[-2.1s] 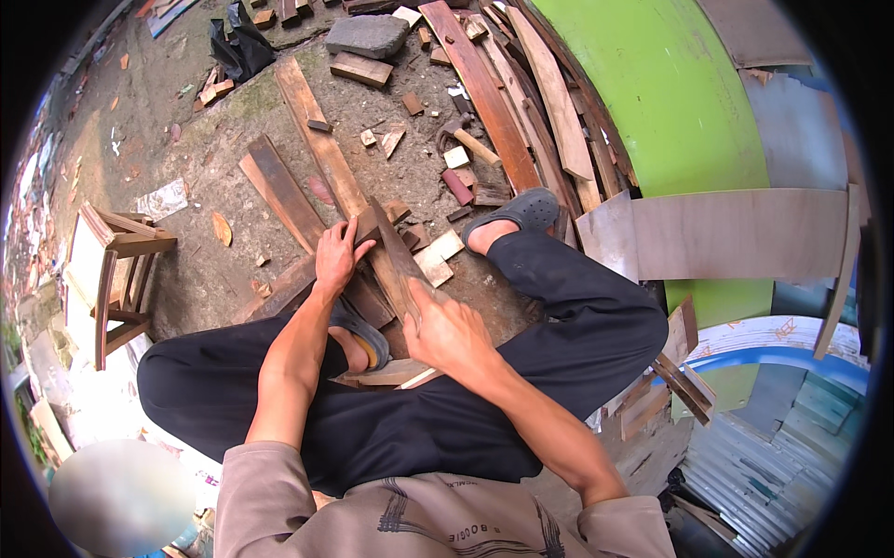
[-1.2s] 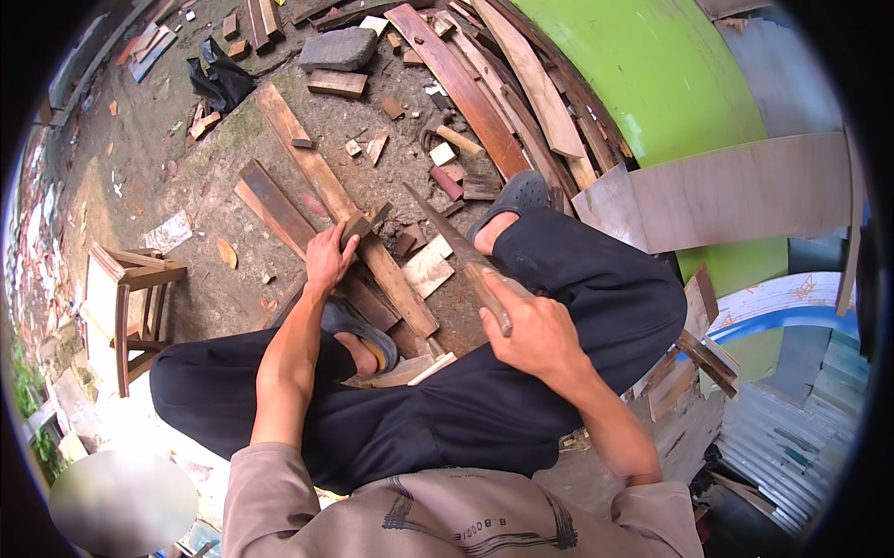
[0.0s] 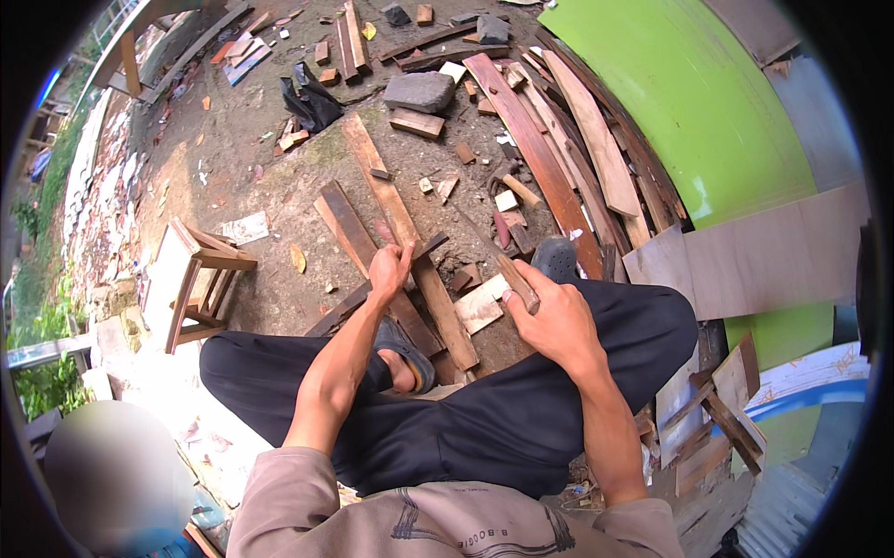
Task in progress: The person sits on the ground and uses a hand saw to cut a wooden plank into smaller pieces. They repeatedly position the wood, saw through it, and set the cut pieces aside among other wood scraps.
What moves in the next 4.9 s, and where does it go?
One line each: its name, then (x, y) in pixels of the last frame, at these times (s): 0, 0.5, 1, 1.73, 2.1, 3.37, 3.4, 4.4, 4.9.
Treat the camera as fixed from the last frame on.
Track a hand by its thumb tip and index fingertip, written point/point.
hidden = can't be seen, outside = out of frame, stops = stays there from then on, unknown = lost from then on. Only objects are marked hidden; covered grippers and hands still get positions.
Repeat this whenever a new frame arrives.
hand saw with wooden handle: (497, 258) (461, 253) (451, 242) (457, 233) (495, 188) (494, 213) (491, 214) (456, 246) (477, 237)
long dark notched wooden plank: (366, 290) (354, 296) (360, 296) (370, 291) (340, 268) (379, 296) (378, 297) (366, 319) (374, 314)
left hand: (412, 246)/(404, 260) (337, 295)/(329, 309) (331, 295)/(343, 305) (339, 303)/(346, 304) (322, 281)/(328, 275) (306, 335)/(332, 291) (305, 337)/(327, 293) (304, 340)/(325, 309) (343, 305)/(360, 301)
right hand: (512, 295)/(521, 264) (470, 280)/(480, 246) (486, 280)/(499, 254) (500, 272)/(509, 249) (524, 216)/(536, 201) (528, 269)/(527, 247) (525, 275)/(525, 248) (524, 266)/(506, 242) (532, 263)/(516, 245)

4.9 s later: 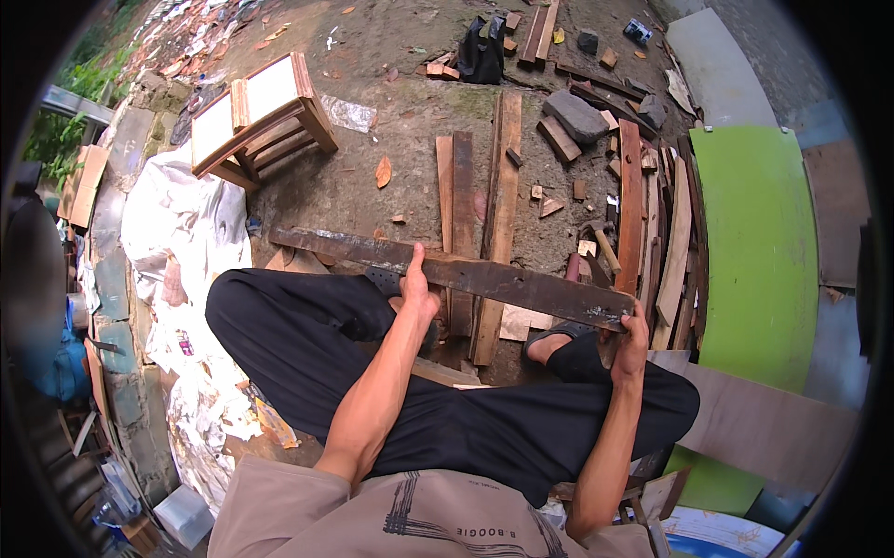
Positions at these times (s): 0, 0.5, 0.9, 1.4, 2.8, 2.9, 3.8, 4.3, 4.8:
hand saw with wooden handle: (595, 269) (604, 264) (611, 248) (600, 251) (642, 275) (635, 269) (610, 308) (602, 270) (602, 270)
long dark notched wooden plank: (455, 272) (449, 266) (454, 262) (446, 254) (464, 253) (455, 252) (450, 256) (455, 255) (448, 249)
left hand: (419, 244)/(429, 250) (373, 245)/(408, 234) (357, 262)/(387, 231) (357, 245)/(400, 223) (405, 217)/(420, 230) (406, 218)/(417, 233) (389, 221)/(398, 234) (404, 221)/(409, 234) (429, 223)/(429, 238)
right hand: (625, 315)/(617, 295) (633, 292)/(622, 289) (636, 297)/(626, 287) (659, 275)/(639, 282) (657, 307)/(660, 285) (651, 315)/(652, 293) (600, 333)/(610, 316) (613, 332)/(618, 326) (580, 319)/(604, 285)

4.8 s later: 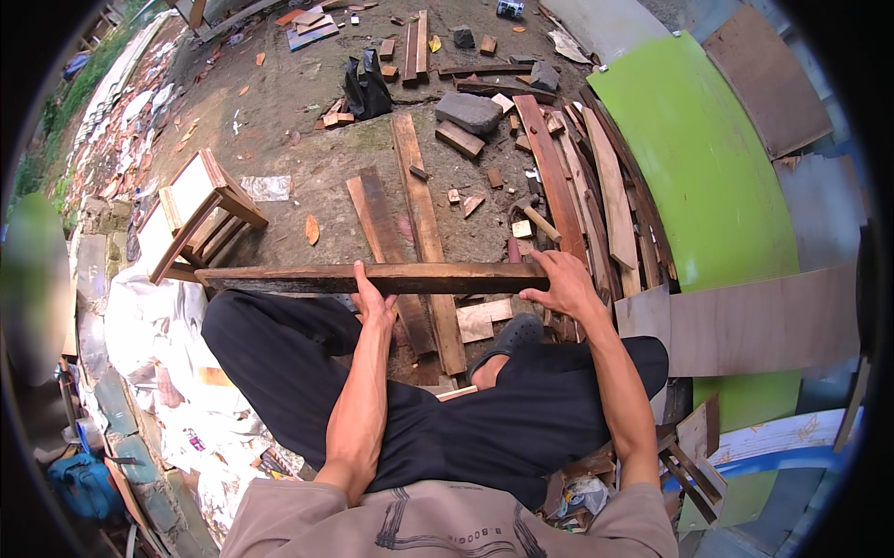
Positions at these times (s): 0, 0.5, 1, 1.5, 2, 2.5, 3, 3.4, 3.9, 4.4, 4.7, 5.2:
long dark notched wooden plank: (384, 278) (396, 259) (441, 250) (518, 209) (492, 167) (458, 207) (437, 198) (446, 200) stops
left hand: (356, 261)/(366, 274) (373, 248)/(402, 244) (430, 248)/(448, 247) (418, 267)/(423, 276) (392, 273)/(401, 296) (394, 298)/(383, 304) (413, 267)/(372, 270) (408, 261)/(370, 263) (399, 264)/(367, 268) (402, 270)/(370, 270) (403, 270)/(365, 263) (395, 275)/(361, 269)
right hand: (523, 295)/(536, 254) (540, 297)/(544, 267) (502, 270)/(508, 236) (560, 238)/(572, 215) (507, 192)/(529, 185) (461, 229)/(479, 228) (443, 242)/(449, 230) (421, 309)/(426, 299) (439, 305)/(444, 296) (437, 305)/(442, 294) (444, 306)/(451, 295) (445, 312)/(453, 305)

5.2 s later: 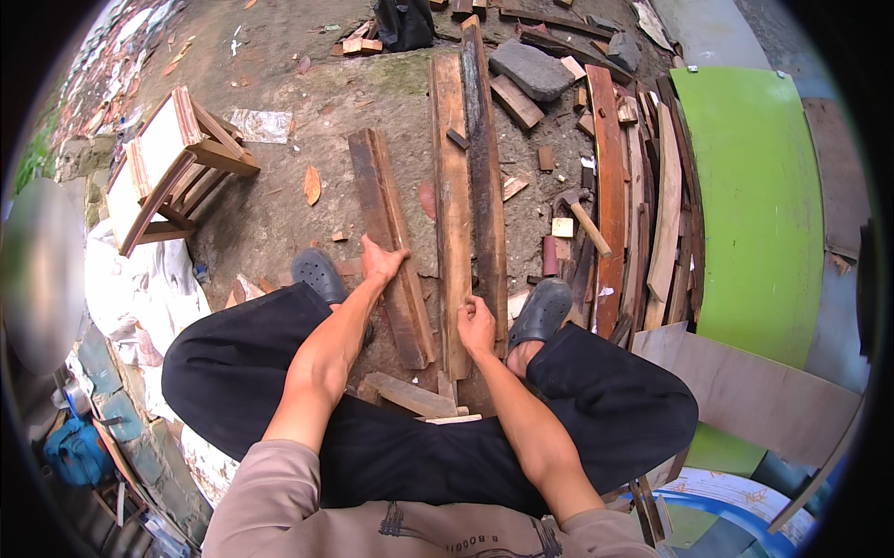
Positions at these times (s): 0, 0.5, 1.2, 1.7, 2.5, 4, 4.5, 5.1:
pair of short brown wooden beams: (390, 248) (378, 272) (361, 300) (368, 277) (355, 296) (399, 331) (404, 323) (362, 279)
left hand: (407, 251)/(367, 236) (384, 251)/(371, 237) (357, 265)/(368, 256) (376, 269)/(375, 251) (298, 227)/(323, 214) (342, 239)/(369, 235) (336, 241)/(364, 236) (357, 251)/(356, 245)
right hand: (458, 307)/(468, 298) (405, 328)/(398, 321) (405, 378)/(412, 331) (417, 374)/(422, 327) (529, 326)/(486, 307) (451, 427)/(466, 357) (485, 402)/(497, 339) (500, 338)/(504, 304)

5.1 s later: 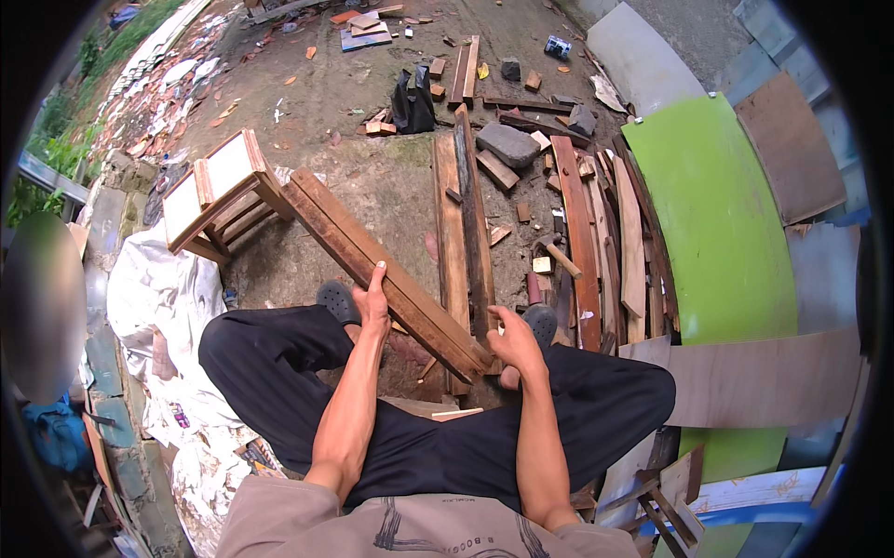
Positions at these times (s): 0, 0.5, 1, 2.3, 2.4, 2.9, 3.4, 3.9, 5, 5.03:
pair of short brown wooden beams: (384, 280) (398, 237) (417, 212) (386, 189) (385, 188) (390, 188) (394, 195) (392, 201) (397, 210) (395, 210)
left hand: (381, 264)/(378, 266) (428, 282)/(400, 267) (433, 269)/(400, 241) (416, 194)/(377, 181) (414, 193)/(375, 181) (417, 194)/(378, 179) (420, 203)/(379, 183) (418, 220)/(374, 199) (418, 235)/(390, 225) (418, 236)/(390, 227)
right hand: (493, 331)/(494, 306) (392, 270)/(454, 205) (395, 235)/(450, 185) (391, 213)/(416, 171) (391, 214)/(416, 171) (391, 217)/(419, 173) (406, 227)/(427, 176) (444, 286)/(459, 240) (406, 257)/(422, 227) (406, 260)/(423, 231)

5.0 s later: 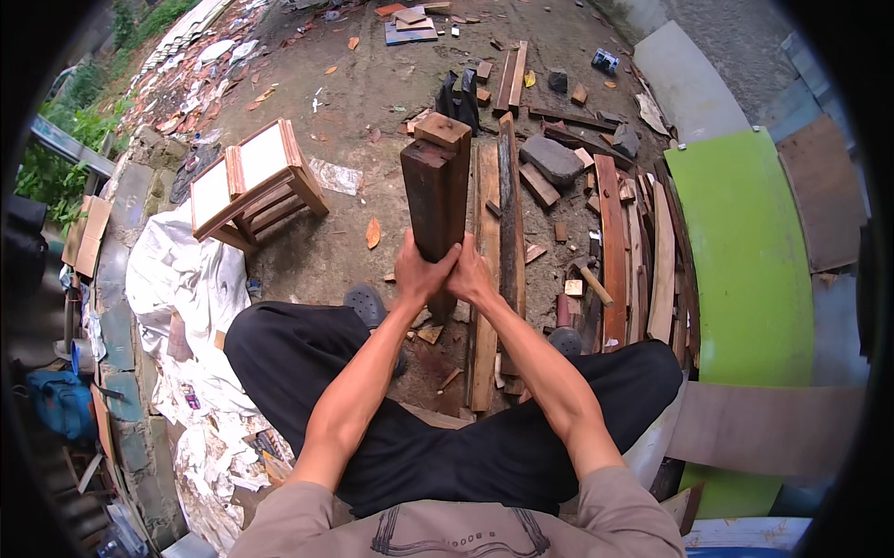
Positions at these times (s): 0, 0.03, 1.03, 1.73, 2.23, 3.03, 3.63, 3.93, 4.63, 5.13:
long dark notched wooden plank: (511, 240) (511, 240) (511, 240) (511, 240) (511, 240) (515, 258) (513, 254) (513, 252) (596, 249) (628, 272)
pair of short brown wooden beams: (437, 220) (435, 219) (431, 277) (419, 298) (428, 300) stops
left hand: (456, 245)/(427, 232) (455, 247)/(427, 234) (443, 271)/(406, 261) (425, 289)/(390, 274) (455, 314)/(438, 296) (453, 323)/(449, 322) (456, 342)/(450, 342) (460, 331)/(453, 331) (485, 329)/(476, 325) (460, 325)/(451, 322)
right hand: (440, 265)/(459, 235) (440, 268)/(459, 240) (456, 325)/(483, 310) (484, 365)/(501, 358) (498, 366)/(511, 359) (495, 364)/(517, 358) (497, 361)/(517, 359) (502, 353)/(514, 355) (599, 341)/(591, 358) (621, 368)/(629, 376)

